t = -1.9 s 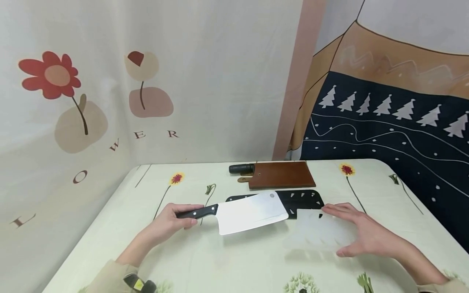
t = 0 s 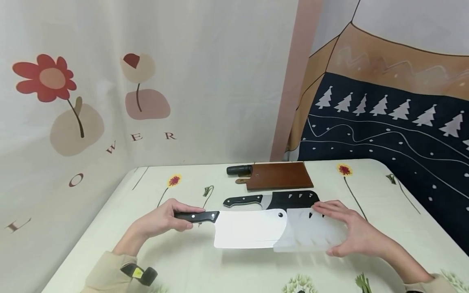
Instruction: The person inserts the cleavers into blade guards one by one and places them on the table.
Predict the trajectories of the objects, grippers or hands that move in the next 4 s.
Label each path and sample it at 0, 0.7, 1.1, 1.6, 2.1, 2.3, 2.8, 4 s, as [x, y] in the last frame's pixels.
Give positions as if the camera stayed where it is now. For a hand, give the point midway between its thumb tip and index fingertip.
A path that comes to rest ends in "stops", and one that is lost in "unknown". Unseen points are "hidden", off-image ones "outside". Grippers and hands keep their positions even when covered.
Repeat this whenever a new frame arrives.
steel cleaver with black handle: [240, 227] [248, 225] [252, 236] [262, 228] [264, 235] [268, 231] [275, 234] [288, 243]
translucent white blade guard: [311, 230] [306, 227] [302, 240] [298, 230] [295, 239] [292, 234] [290, 237] [300, 245]
left hand: [190, 222] [200, 219] [205, 224] [216, 222] [217, 227] [222, 226] [229, 227] [232, 240]
right hand: [312, 230] [309, 228] [304, 236] [302, 230] [298, 238] [296, 234] [292, 236] [301, 245]

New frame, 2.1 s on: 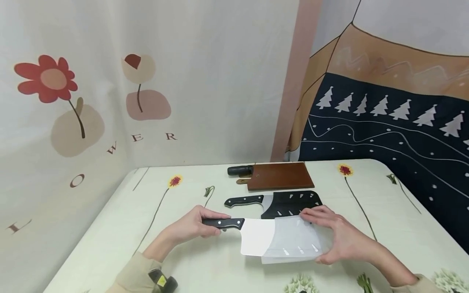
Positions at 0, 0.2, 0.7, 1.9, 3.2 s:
steel cleaver with black handle: [265, 235] [270, 232] [277, 234] [289, 244] [291, 243]
left hand: [219, 227] [223, 226] [231, 227] [234, 241] [221, 234]
right hand: [299, 238] [298, 235] [294, 237] [302, 245] [303, 247]

